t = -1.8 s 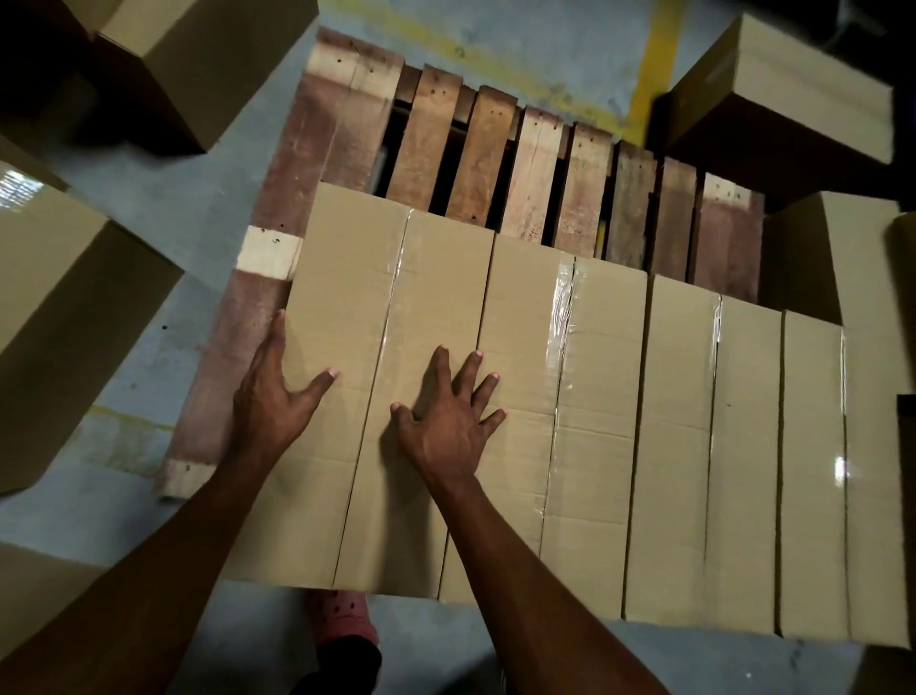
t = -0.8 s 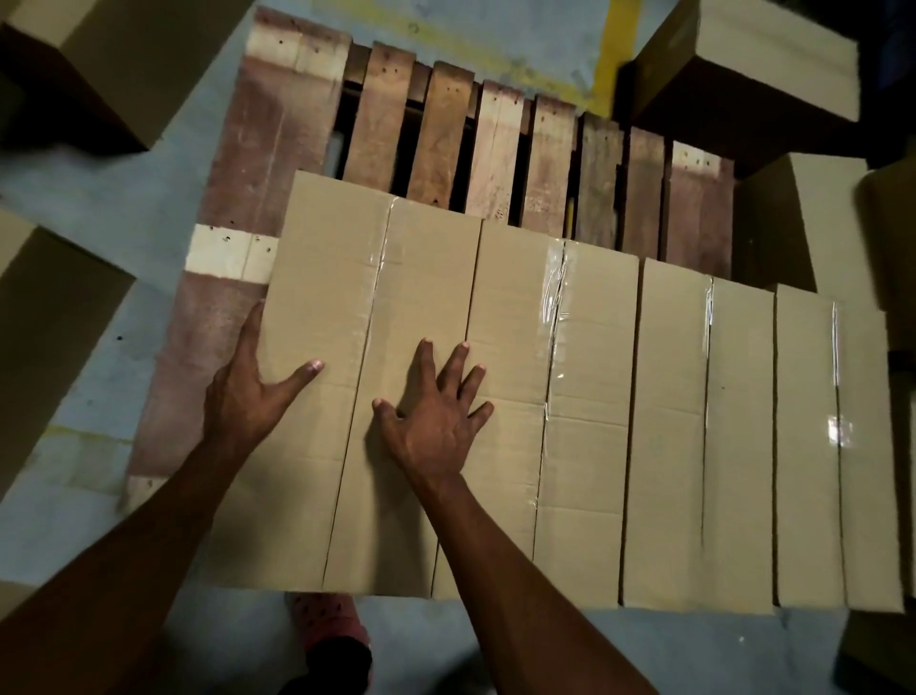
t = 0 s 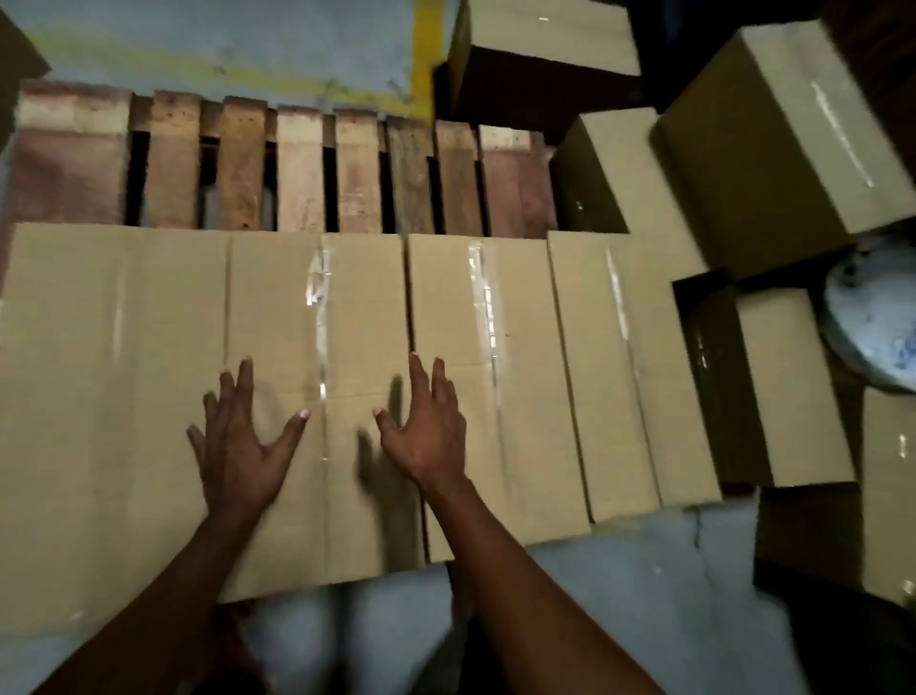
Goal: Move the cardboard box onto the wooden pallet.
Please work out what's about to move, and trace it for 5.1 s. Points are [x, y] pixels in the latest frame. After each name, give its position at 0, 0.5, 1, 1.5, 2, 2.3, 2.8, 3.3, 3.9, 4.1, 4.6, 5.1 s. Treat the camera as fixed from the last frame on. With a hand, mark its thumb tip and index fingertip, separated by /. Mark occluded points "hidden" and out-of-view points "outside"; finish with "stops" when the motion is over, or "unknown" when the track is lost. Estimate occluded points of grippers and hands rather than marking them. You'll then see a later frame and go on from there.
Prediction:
taped cardboard box: [634, 373] [668, 364] [701, 384] [692, 390] [686, 389] [690, 389] [684, 389] [665, 383] [654, 381] [650, 377] [643, 367] [634, 363]
left hand: [305, 409]/[243, 361] [610, 425]/[588, 367] [622, 444]/[597, 389] [627, 447]/[602, 399] [619, 439]/[581, 401] [630, 457]/[588, 417] [632, 468]/[590, 433] [602, 446]/[578, 406] [599, 440]/[579, 398] [595, 433]/[579, 389] [598, 436]/[578, 391] [599, 308]/[589, 269]
right hand: [379, 410]/[418, 354] [672, 401]/[703, 371] [687, 451]/[695, 408] [685, 466]/[697, 418] [702, 473]/[710, 425] [707, 479]/[710, 428] [715, 485]/[711, 432] [707, 473]/[712, 418] [701, 448]/[696, 445] [701, 447]/[697, 447] [697, 442]/[698, 434] [688, 447]/[701, 442]

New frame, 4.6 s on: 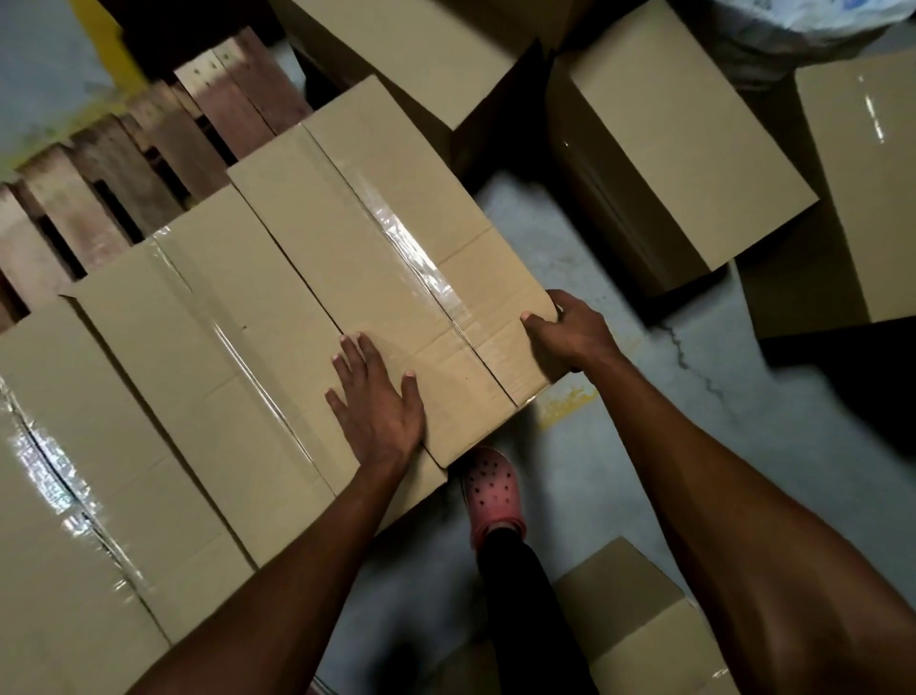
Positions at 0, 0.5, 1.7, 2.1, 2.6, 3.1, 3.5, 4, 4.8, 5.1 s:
left hand: [406, 374]/[357, 338] [333, 225]/[296, 185] [319, 223]/[293, 178] [325, 271]/[295, 224] [133, 447]/[62, 413] outside outside outside outside outside
right hand: [526, 309]/[538, 293] [519, 321]/[550, 297] [383, 405]/[394, 325] [388, 413]/[392, 329] [167, 466]/[139, 364] outside outside outside outside outside

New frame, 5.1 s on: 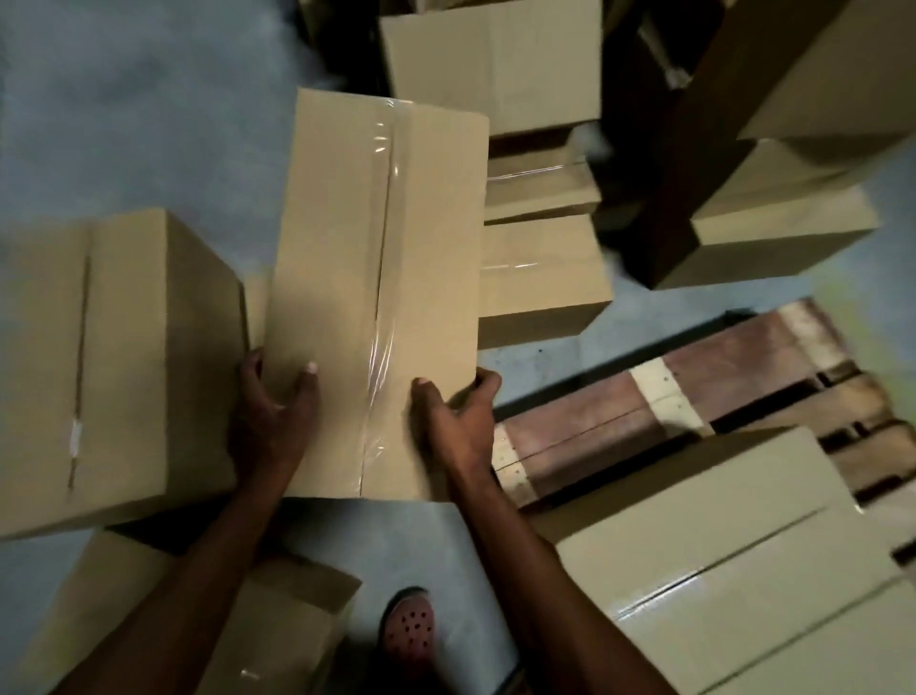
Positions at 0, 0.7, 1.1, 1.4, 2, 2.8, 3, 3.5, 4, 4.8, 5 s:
taped cardboard box: [379, 294] [624, 390] [627, 408] [627, 412] [628, 408] [621, 405] [621, 403] [630, 402] [634, 406] [622, 387] [610, 357]
left hand: [314, 364]/[269, 355] [572, 370]/[552, 345] [580, 382]/[566, 355] [581, 390]/[568, 361] [604, 381]/[604, 344] [610, 398]/[610, 340] [612, 395]/[613, 334] [611, 395]/[609, 336] [600, 395]/[605, 344] [585, 384]/[581, 333] [569, 357]/[560, 305]
right hand: [422, 381]/[462, 372] [614, 456]/[649, 477] [614, 453]/[641, 480] [612, 453]/[630, 476] [625, 487]/[671, 482] [628, 531]/[672, 492] [639, 537]/[682, 503] [630, 479]/[681, 470] [608, 454]/[675, 458] [616, 425]/[680, 443] [602, 398]/[672, 411]

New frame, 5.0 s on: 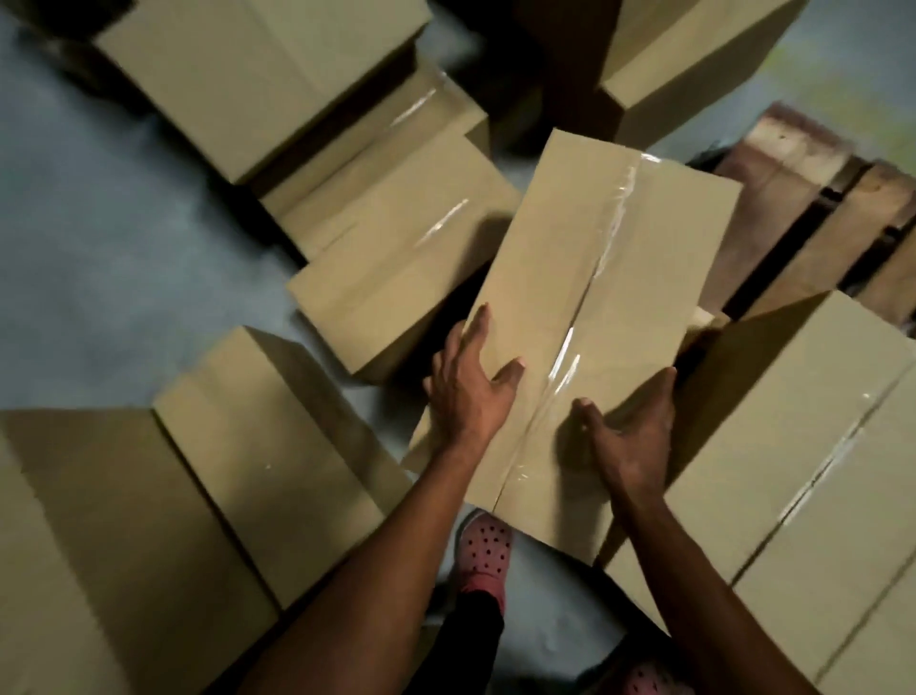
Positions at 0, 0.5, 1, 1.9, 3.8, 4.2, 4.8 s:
taped cardboard box: [572, 330] [446, 345] [108, 490] [105, 522] hidden hidden hidden
taped cardboard box: hidden outside outside outside [456, 48] [644, 349] [620, 382]
left hand: [522, 362]/[482, 304] [385, 381]/[322, 325] [121, 548]/[40, 547] [33, 607]/outside [297, 100]/outside [607, 346]/[563, 267] [594, 385]/[575, 327]
right hand: [581, 397]/[672, 369] [461, 433]/[560, 379] [174, 511]/[188, 413] [36, 611]/[30, 538] [577, 294]/[838, 126] [671, 436]/[777, 422] [626, 460]/[707, 442]

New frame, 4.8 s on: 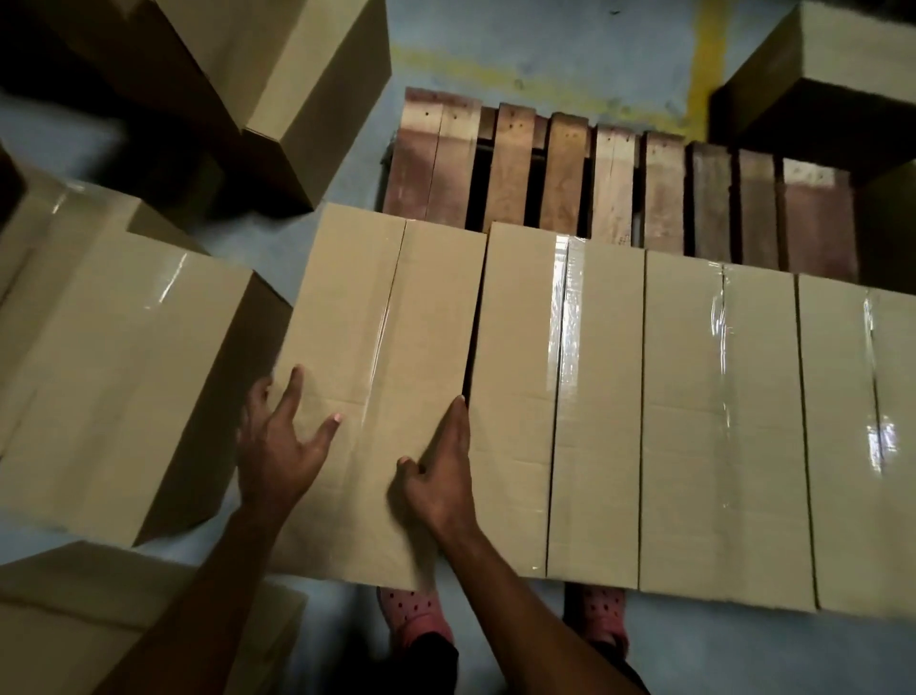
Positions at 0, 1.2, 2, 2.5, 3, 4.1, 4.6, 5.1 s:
left hand: [341, 412]/[298, 369] [354, 421]/[306, 369] [360, 404]/[316, 353] [455, 435]/[432, 380] [704, 497]/[676, 433] outside outside outside
right hand: [405, 460]/[459, 399] [399, 613]/[386, 480] [409, 590]/[384, 476] [450, 504]/[469, 433] [740, 532]/[770, 470] outside outside outside

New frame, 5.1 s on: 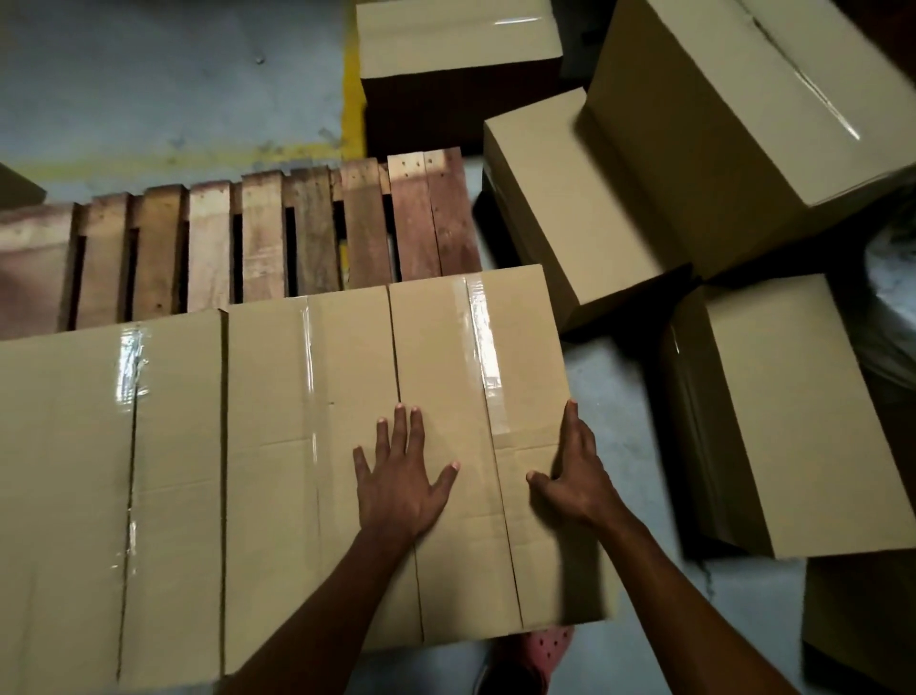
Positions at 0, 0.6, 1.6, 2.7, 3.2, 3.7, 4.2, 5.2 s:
taped cardboard box: [494, 444] [431, 431] [431, 431] [431, 431] hidden hidden hidden hidden
left hand: [455, 458]/[411, 407] [395, 486]/[354, 428] outside unknown
right hand: [523, 474]/[575, 398] [469, 474]/[499, 401] outside unknown

